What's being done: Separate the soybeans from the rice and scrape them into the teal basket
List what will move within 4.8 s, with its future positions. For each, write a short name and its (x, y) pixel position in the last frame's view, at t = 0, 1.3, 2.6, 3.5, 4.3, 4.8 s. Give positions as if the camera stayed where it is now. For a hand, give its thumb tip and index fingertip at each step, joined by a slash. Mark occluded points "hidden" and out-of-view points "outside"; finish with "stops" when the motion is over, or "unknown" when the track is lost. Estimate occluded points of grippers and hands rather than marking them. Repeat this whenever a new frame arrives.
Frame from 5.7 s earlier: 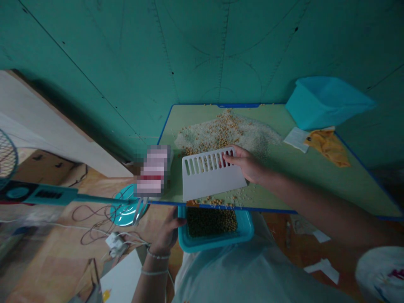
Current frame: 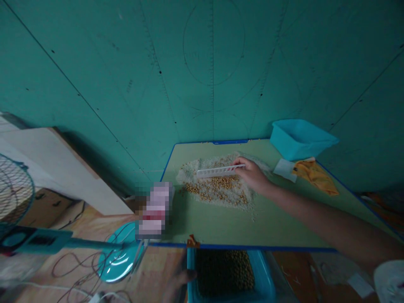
white slotted plastic scraper: (220, 172) (223, 192) (225, 208) (231, 200) (231, 204) (236, 209)
right hand: (235, 170)/(233, 168) (241, 189)/(239, 185) (248, 215)/(241, 222) (248, 198)/(241, 198) (247, 202)/(241, 201) (253, 212)/(246, 212)

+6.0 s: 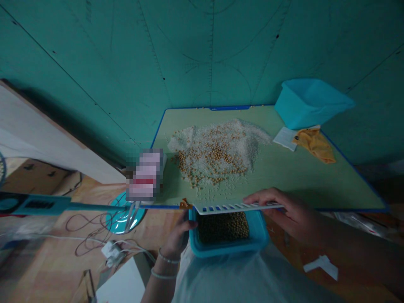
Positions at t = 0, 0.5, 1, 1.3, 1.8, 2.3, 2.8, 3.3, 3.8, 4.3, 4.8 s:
white slotted plastic scraper: (238, 207) (255, 200) (312, 199) (282, 204) (259, 176) (228, 176) (221, 182) (221, 185) (226, 165) (215, 174) (212, 180)
teal basket with beans: (227, 231) (228, 231) (231, 231) (230, 231) (226, 231) (219, 232) (218, 231) (219, 230) (219, 230) (218, 231) (214, 230)
left hand: (196, 225)/(199, 206) (197, 224)/(200, 209) (201, 222)/(203, 208) (199, 223)/(202, 209) (195, 224)/(198, 208) (188, 227)/(191, 204) (187, 226)/(190, 203) (188, 225)/(191, 204) (188, 225)/(191, 205) (188, 226)/(190, 203) (183, 226)/(186, 202)
right hand: (262, 207)/(252, 208) (275, 201)/(273, 198) (327, 195)/(329, 191) (299, 197)/(301, 193) (273, 174)/(281, 169) (240, 171)/(244, 162) (233, 176)/(236, 167) (232, 180)/(235, 170) (239, 164)/(246, 155) (231, 171)/(229, 169) (231, 180)/(228, 179)

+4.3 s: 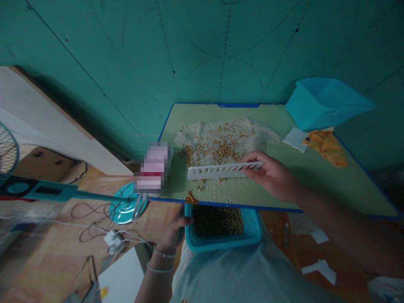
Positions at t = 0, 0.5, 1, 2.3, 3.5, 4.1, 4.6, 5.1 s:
white slotted plastic scraper: (223, 171) (221, 176) (224, 189) (276, 178) (271, 180) (265, 178) (245, 183) (216, 184)
teal basket with beans: (222, 227) (218, 226) (220, 225) (230, 227) (239, 227) (232, 228) (220, 227) (205, 226)
left hand: (192, 221)/(195, 199) (188, 220)/(191, 197) (190, 218)/(193, 199) (198, 219)/(202, 201) (207, 218)/(212, 204) (200, 219)/(204, 199) (189, 221)/(192, 200) (175, 223)/(178, 200)
right hand: (240, 169)/(239, 167) (239, 177)/(237, 176) (243, 187)/(240, 188) (289, 169)/(293, 165) (287, 177)/(290, 167) (280, 174)/(285, 164) (261, 178)/(265, 169) (229, 178)/(232, 169)

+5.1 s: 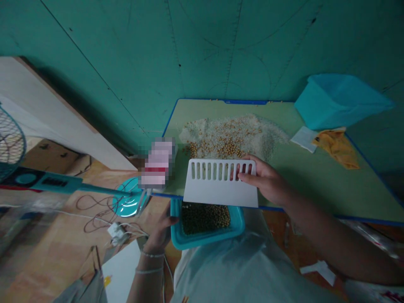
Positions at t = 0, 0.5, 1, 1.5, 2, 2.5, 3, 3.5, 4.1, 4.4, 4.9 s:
white slotted plastic scraper: (222, 182) (214, 180) (210, 176) (218, 160) (215, 145) (198, 128) (179, 109) (178, 116) (210, 118) (231, 124) (314, 138)
teal basket with beans: (208, 223) (211, 224) (215, 225) (218, 225) (221, 226) (221, 226) (216, 224) (218, 225) (220, 225) (224, 226) (236, 226)
pile of rice and soybeans: (230, 140) (230, 140) (230, 140) (230, 140) (230, 140) (230, 140) (230, 140) (238, 133) (236, 147) (238, 144) (238, 144)
left hand: (178, 218)/(181, 196) (182, 218)/(181, 194) (186, 218)/(188, 202) (187, 218)/(190, 199) (190, 218)/(193, 196) (189, 218)/(192, 196) (188, 214)/(191, 205) unknown
right hand: (235, 176)/(239, 167) (229, 178)/(233, 169) (224, 170)/(226, 163) (230, 157)/(235, 151) (226, 145)/(232, 140) (207, 132)/(213, 129) (180, 104)/(185, 102) (179, 117)/(184, 115) (217, 120)/(218, 117) (239, 122)/(244, 119) (328, 144)/(335, 148)

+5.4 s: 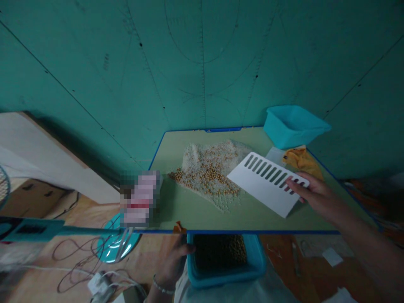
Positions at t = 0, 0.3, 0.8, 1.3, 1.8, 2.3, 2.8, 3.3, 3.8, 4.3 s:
white slotted plastic scraper: (268, 183) (271, 187) (269, 199) (267, 208) (261, 218) (255, 220) (253, 217) (253, 204) (231, 162) (230, 178)
right hand: (281, 181)/(285, 185) (284, 185)/(287, 191) (283, 195)/(284, 201) (281, 204)/(282, 211) (278, 212)/(274, 215) (269, 216)/(270, 220) (267, 207)/(269, 215) (266, 199)/(268, 204) (243, 164)/(243, 164) (244, 179)/(242, 181)

